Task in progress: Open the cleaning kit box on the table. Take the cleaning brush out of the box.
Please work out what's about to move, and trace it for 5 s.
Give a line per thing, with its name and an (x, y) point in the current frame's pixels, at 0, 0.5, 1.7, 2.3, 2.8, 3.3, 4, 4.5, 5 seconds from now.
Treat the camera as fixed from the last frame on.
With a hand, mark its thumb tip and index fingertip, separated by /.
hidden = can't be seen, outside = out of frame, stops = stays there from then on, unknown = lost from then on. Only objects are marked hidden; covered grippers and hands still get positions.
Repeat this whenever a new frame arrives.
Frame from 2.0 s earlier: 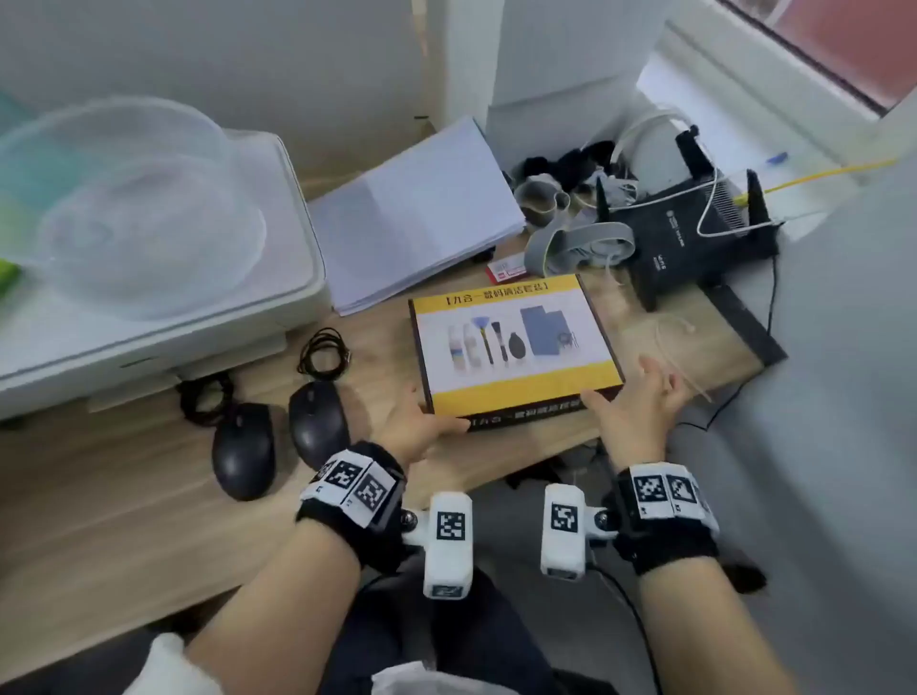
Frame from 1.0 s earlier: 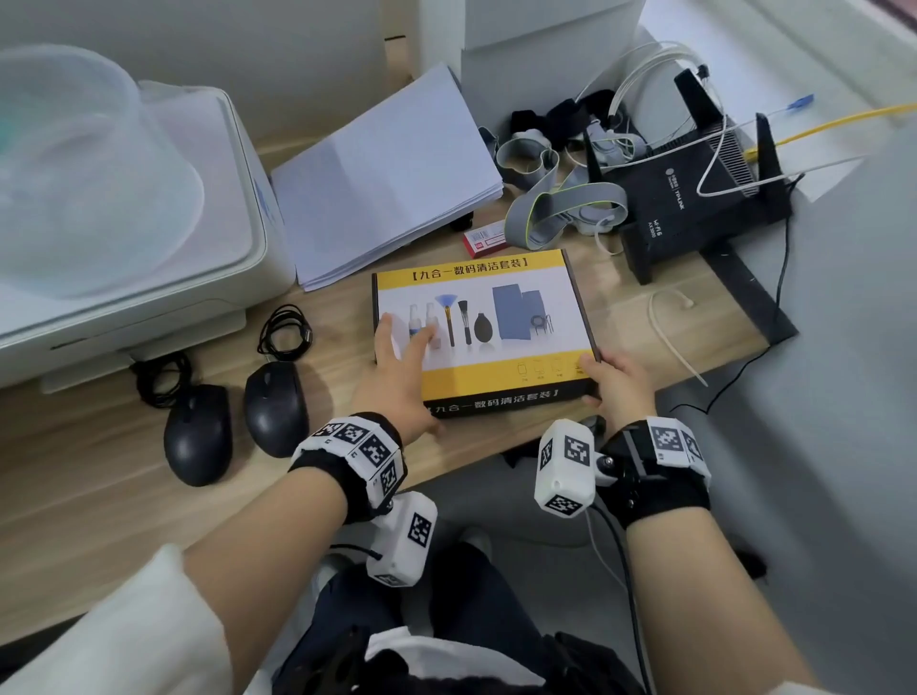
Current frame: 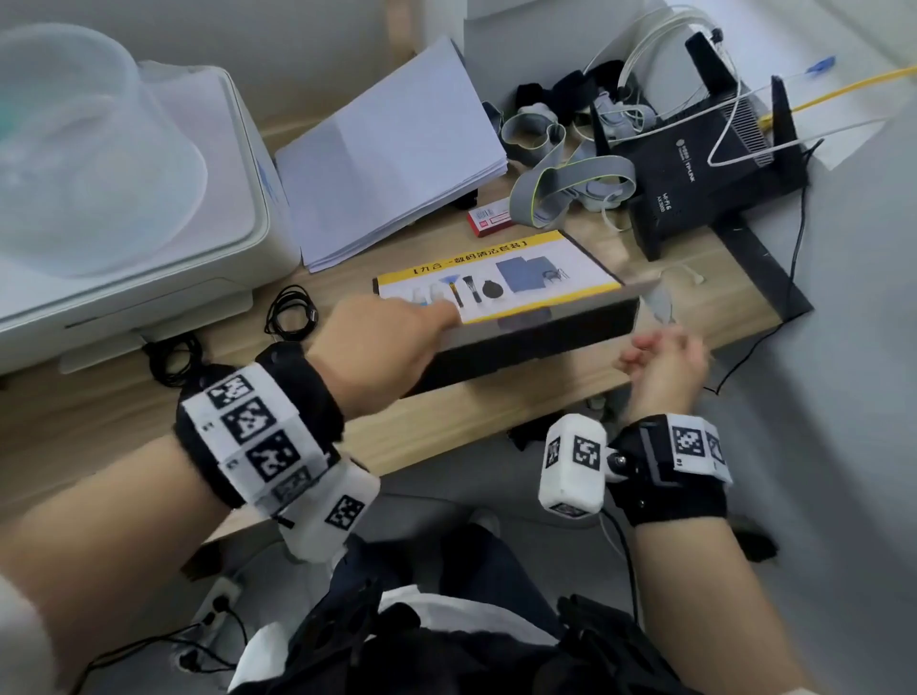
yellow and black cleaning kit box: (504, 305) (511, 319) (501, 326) (501, 322) (502, 312) (504, 313) (514, 319) (509, 351) (510, 315)
black and silver cleaning brush: hidden hidden (549, 328) (547, 323) (547, 321) (607, 301) (752, 254) (629, 259) (609, 241)
left hand: (450, 322)/(454, 314) (465, 337)/(463, 334) (366, 194)/(407, 162) (403, 261)/(428, 164) (539, 369)/(532, 295) (515, 376)/(529, 314) (535, 383)/(556, 330) (551, 350)/(594, 293) (456, 291)/(522, 225)
right hand: (670, 329)/(657, 330) (603, 324)/(638, 317) (538, 369)/(542, 365) (549, 348)/(549, 320) (550, 333)/(543, 313) (543, 317)/(547, 314) (714, 230)/(721, 247) (580, 271)/(608, 239) (561, 272)/(585, 229)

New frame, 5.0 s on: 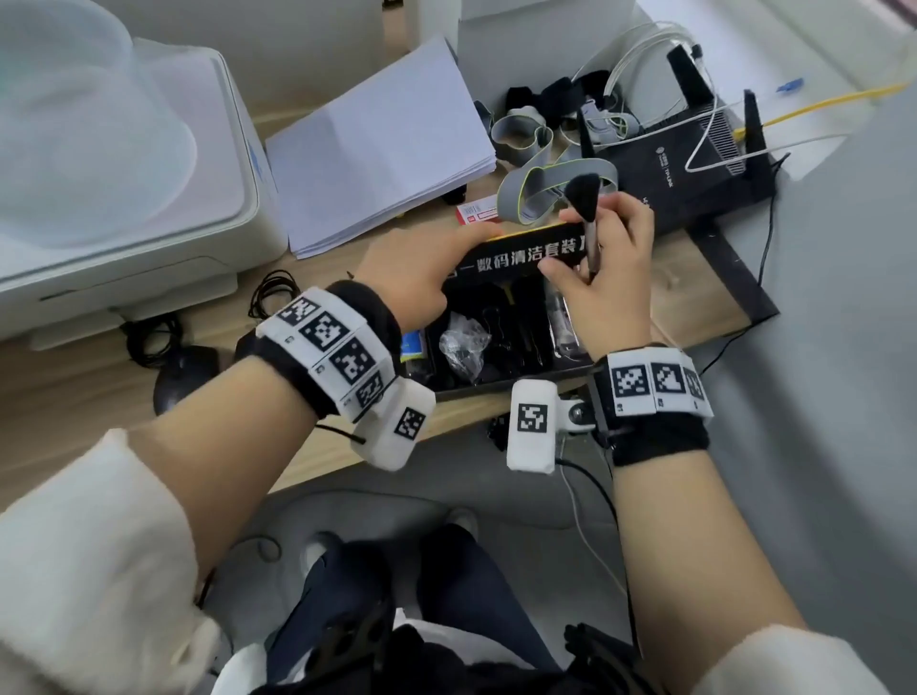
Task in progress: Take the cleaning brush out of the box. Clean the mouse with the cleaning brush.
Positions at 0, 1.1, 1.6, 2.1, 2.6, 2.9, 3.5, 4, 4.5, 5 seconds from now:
yellow and black cleaning kit box: (494, 308) (517, 296) stops
black and silver cleaning brush: (590, 232) (160, 343) (147, 373) (133, 372) (133, 377) (147, 394) (131, 366) (159, 366) (180, 375) (234, 331)
black wired mouse: (183, 375) (168, 391) (178, 394) (180, 393) (183, 393) (188, 394) (191, 391) (196, 390) (199, 389) (186, 387)
left hand: (442, 276)/(509, 214) (197, 437)/(152, 359) (212, 443)/(166, 359) (212, 440)/(167, 359) (210, 438)/(170, 360) (208, 434)/(170, 360) (210, 440)/(170, 360) (211, 441)/(170, 359) (210, 440)/(168, 360) (211, 429)/(160, 343)
right hand: (544, 261)/(568, 221) (177, 345)/(149, 339) (161, 365)/(140, 366) (147, 370)/(124, 372) (146, 371)/(124, 376) (154, 380)/(137, 387) (140, 366)/(118, 369) (171, 365)/(148, 366) (195, 368)/(166, 370) (243, 314)/(227, 318)

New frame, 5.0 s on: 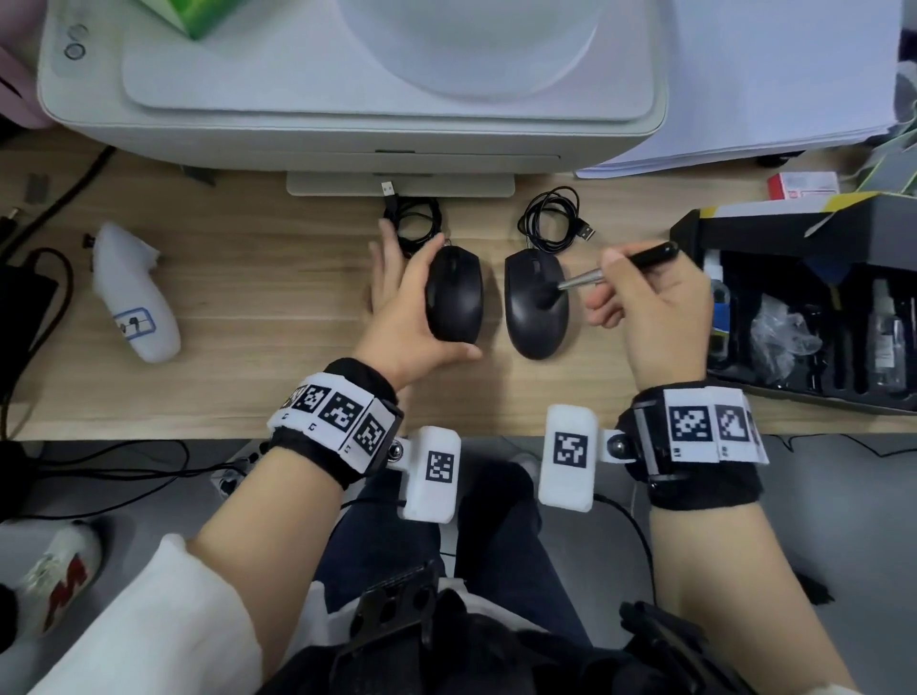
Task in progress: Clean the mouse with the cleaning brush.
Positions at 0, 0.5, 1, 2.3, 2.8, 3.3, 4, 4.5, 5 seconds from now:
black and silver cleaning brush: (605, 272) (597, 300) (603, 279) (591, 301) (583, 296) (584, 292) (588, 294) (598, 309) (697, 328)
black wired mouse: (536, 302) (563, 304) (561, 302) (555, 304) (550, 303) (548, 304) (548, 303) (548, 304) (562, 305)
left hand: (483, 354)/(447, 237) (547, 353)/(537, 251) (545, 356)/(535, 253) (545, 355)/(534, 254) (546, 358)/(535, 254) (538, 358)/(533, 255) (549, 360)/(532, 256) (544, 361)/(532, 256) (572, 303)/(541, 239)
right hand: (606, 251)/(605, 254) (593, 285)/(590, 288) (594, 274)/(590, 273) (587, 269)/(591, 303) (573, 270)/(567, 296) (578, 265)/(569, 294) (581, 265)/(570, 294) (601, 269)/(586, 303) (698, 303)/(703, 313)

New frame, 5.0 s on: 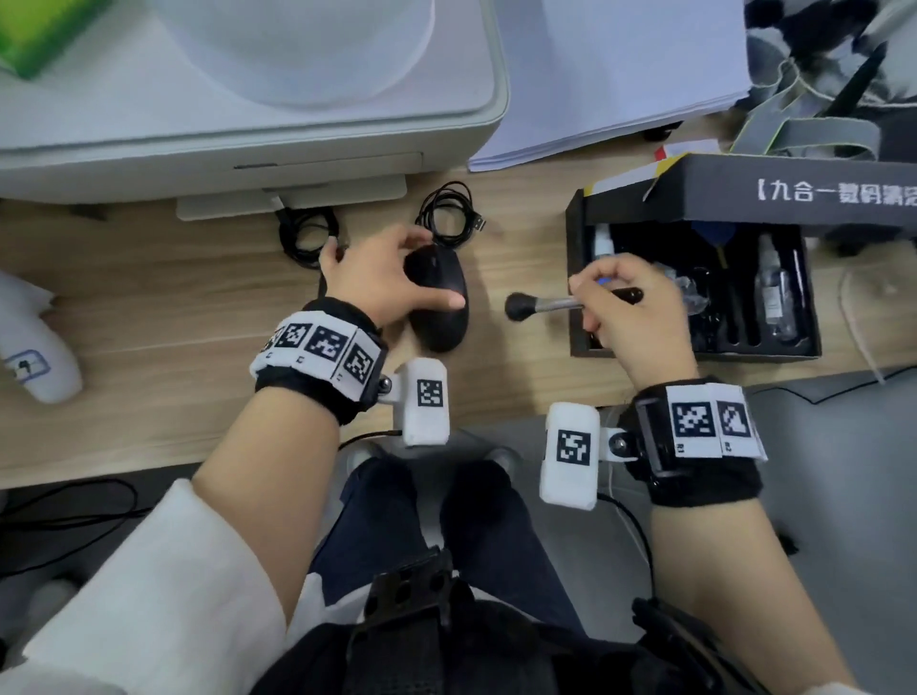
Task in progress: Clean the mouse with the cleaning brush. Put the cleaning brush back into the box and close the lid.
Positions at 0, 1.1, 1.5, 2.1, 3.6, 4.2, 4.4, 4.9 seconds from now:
yellow and black cleaning kit box: (699, 261) (726, 246) (728, 271) (721, 272) (737, 272) (693, 288) stops
black and silver cleaning brush: (570, 302) (758, 278) (763, 291) (763, 291) (763, 291) hidden hidden hidden
black wired mouse: (437, 295) (472, 294) stops
left hand: (466, 292)/(434, 234) (670, 97)/(678, 88) (680, 205)/(689, 179) (637, 242)/(647, 206) (693, 150)/(708, 186) (613, 289)/(582, 287) (618, 295)/(580, 306) (598, 338)/(584, 356)
right hand: (576, 278)/(578, 287) (762, 303)/(750, 277) (826, 317)/(814, 289) outside outside (840, 351)/(858, 367) (834, 356)/(844, 375) (821, 362)/(817, 393)

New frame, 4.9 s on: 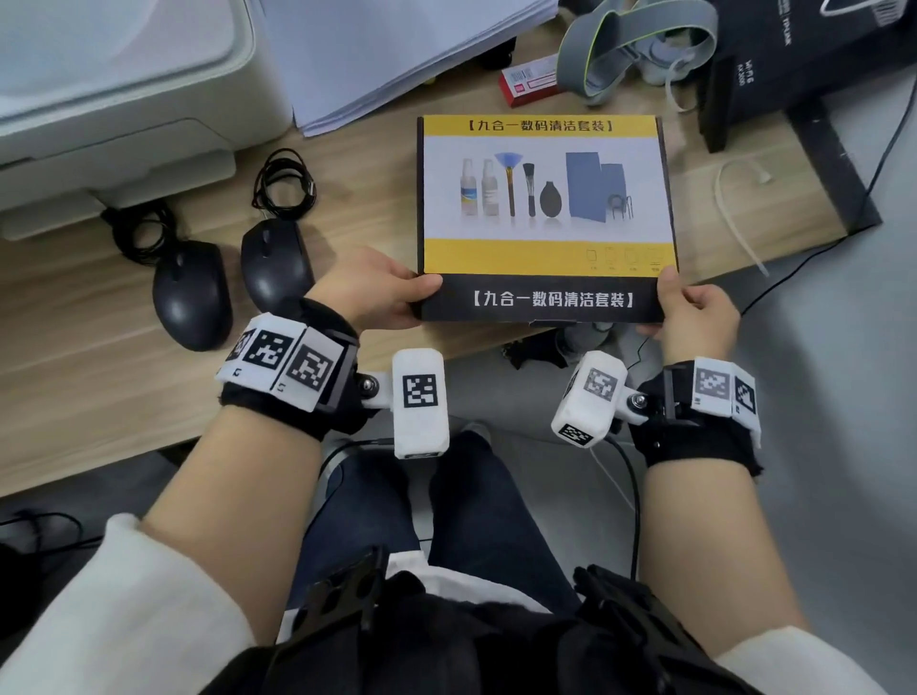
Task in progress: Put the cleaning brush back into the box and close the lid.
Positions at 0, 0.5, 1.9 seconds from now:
left hand: (437, 282)/(432, 303) (438, 286)/(422, 282) (435, 313)/(454, 194)
right hand: (672, 262)/(672, 295) (658, 270)/(661, 284) (648, 297)/(664, 203)

